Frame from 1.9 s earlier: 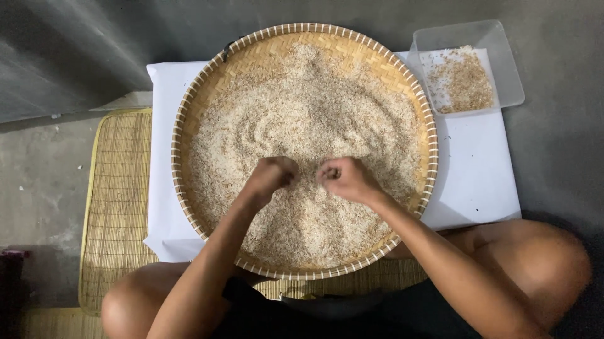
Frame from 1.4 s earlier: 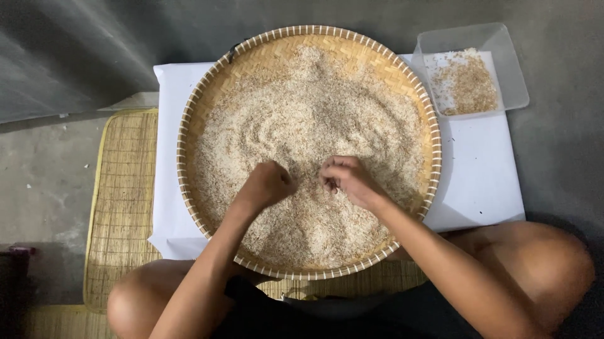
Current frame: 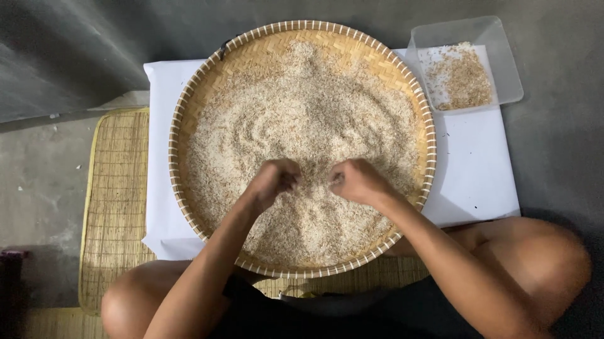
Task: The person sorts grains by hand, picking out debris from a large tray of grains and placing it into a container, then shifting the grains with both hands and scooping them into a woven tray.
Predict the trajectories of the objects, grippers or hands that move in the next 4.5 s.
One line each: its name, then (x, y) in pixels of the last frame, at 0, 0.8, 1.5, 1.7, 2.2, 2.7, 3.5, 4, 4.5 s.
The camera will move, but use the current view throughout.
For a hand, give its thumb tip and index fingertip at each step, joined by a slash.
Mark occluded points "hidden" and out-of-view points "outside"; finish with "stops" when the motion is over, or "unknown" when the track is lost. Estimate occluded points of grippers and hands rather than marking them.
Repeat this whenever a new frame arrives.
left hand: (297, 171)/(304, 173) (283, 159)/(290, 160) (293, 161)/(295, 160) (288, 171)/(293, 168) (286, 163)/(290, 160) (297, 167)/(300, 169) (294, 173)/(298, 174) (290, 188)/(284, 186) (280, 170)/(282, 176)
right hand: (335, 186)/(331, 184) (311, 180)/(313, 177) (327, 153)/(320, 153) (327, 153)/(320, 152) (320, 171)/(313, 169) (322, 175)/(319, 172) (310, 188)/(310, 187) (321, 175)/(313, 171) (294, 193)/(302, 194)

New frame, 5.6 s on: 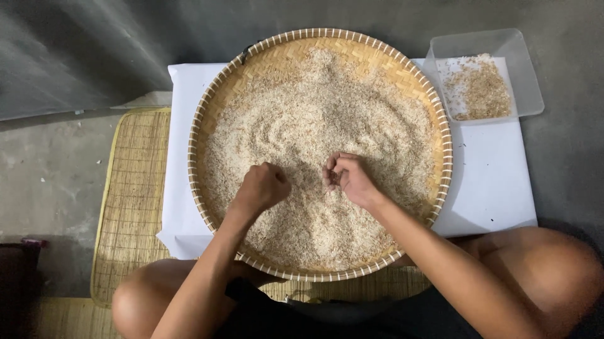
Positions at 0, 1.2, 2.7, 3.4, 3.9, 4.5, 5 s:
left hand: (284, 189)/(288, 190) (301, 201)/(301, 198) (307, 181)/(306, 184) (296, 170)/(301, 171) (302, 190)/(303, 191) (301, 171)/(301, 166) (310, 170)/(308, 168)
right hand: (333, 168)/(329, 165) (331, 168)/(327, 167) (321, 197)/(322, 197) (327, 195)/(328, 194) (333, 172)/(326, 172) (332, 173)/(326, 173) (335, 168)/(328, 162)

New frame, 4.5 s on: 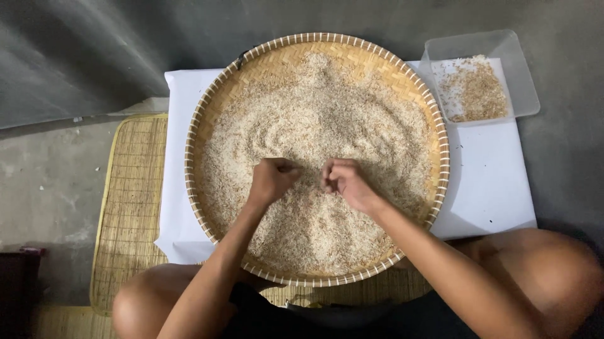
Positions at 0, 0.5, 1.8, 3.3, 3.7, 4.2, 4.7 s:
left hand: (297, 174)/(298, 169) (306, 172)/(304, 171) (289, 179)/(288, 180) (280, 186)/(288, 187) (293, 209)/(292, 207) (287, 155)/(288, 162) (464, 33)/(456, 37)
right hand: (328, 175)/(322, 175) (331, 170)/(324, 164) (345, 172)/(342, 170) (308, 194)/(307, 198) (319, 173)/(323, 187) (352, 143)/(354, 158) (554, 10)/(543, 5)

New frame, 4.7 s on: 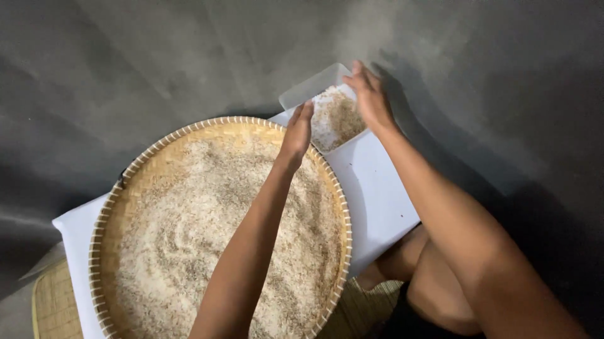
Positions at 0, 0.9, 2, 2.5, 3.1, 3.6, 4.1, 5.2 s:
pile of pale rice grains: (223, 247) (232, 252) (227, 254) (230, 257) (240, 251) (230, 266) (237, 250) (231, 257)
left hand: (307, 104)/(311, 103) (194, 217)/(208, 212) (212, 239)/(216, 225) (176, 213)/(192, 209) (220, 209)/(235, 211) (202, 277)/(195, 262) (207, 260)/(229, 245) (240, 276)/(241, 268)
right hand: (357, 70)/(356, 65) (248, 196)/(245, 202) (246, 220)/(255, 208) (243, 180)/(241, 186) (250, 204)/(251, 212) (277, 231)/(277, 217) (268, 212)/(266, 217) (266, 251)/(261, 237)

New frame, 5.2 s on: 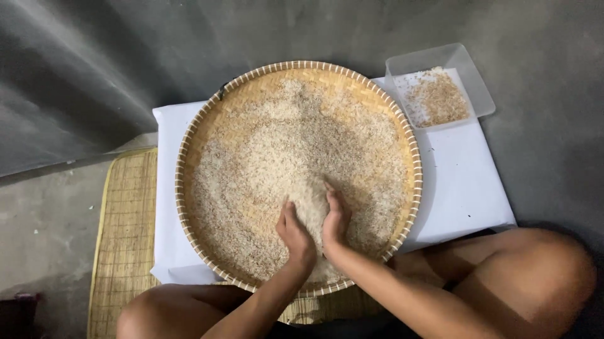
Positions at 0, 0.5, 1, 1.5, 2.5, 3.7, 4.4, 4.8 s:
pile of pale rice grains: (298, 179) (300, 174) (297, 172) (299, 176) (296, 171) (302, 165) (299, 168) (299, 175)
left hand: (291, 203)/(290, 198) (272, 125)/(277, 127) (292, 187)/(281, 150) (299, 227)/(287, 166) (296, 252)/(282, 238) (291, 162)/(281, 158) (279, 177)/(283, 139) (237, 163)/(231, 151)
right hand: (327, 187)/(322, 175) (328, 119)/(326, 120) (318, 186)/(312, 141) (339, 196)/(318, 152) (358, 223)/(364, 218) (325, 145)/(321, 151) (313, 148)/(309, 137) (354, 134)/(353, 121)

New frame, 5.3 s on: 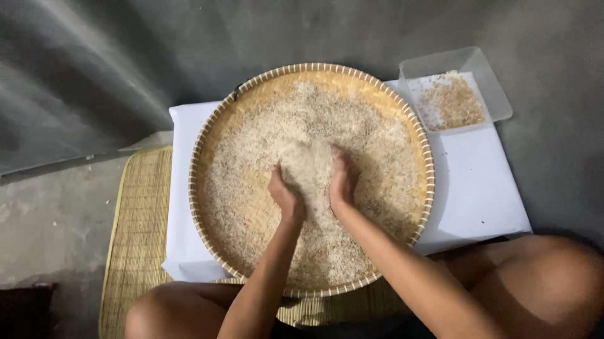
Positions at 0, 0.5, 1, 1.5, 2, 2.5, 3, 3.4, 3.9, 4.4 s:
left hand: (275, 162)/(281, 159) (281, 164)/(282, 164) (273, 204)/(274, 199) (279, 224)/(278, 227) (279, 193)/(285, 193) (316, 211)/(312, 209) (290, 193)/(296, 196) (298, 223)/(296, 223) (289, 196)/(292, 198) (297, 205)/(297, 210)
right hand: (337, 155)/(331, 146) (319, 151)/(317, 150) (342, 188)/(337, 188) (346, 195)/(342, 198) (336, 205)/(331, 201) (341, 190)/(337, 186) (321, 207)/(320, 203) (343, 187)/(336, 186) (316, 214)/(315, 213) (336, 196)/(329, 197)

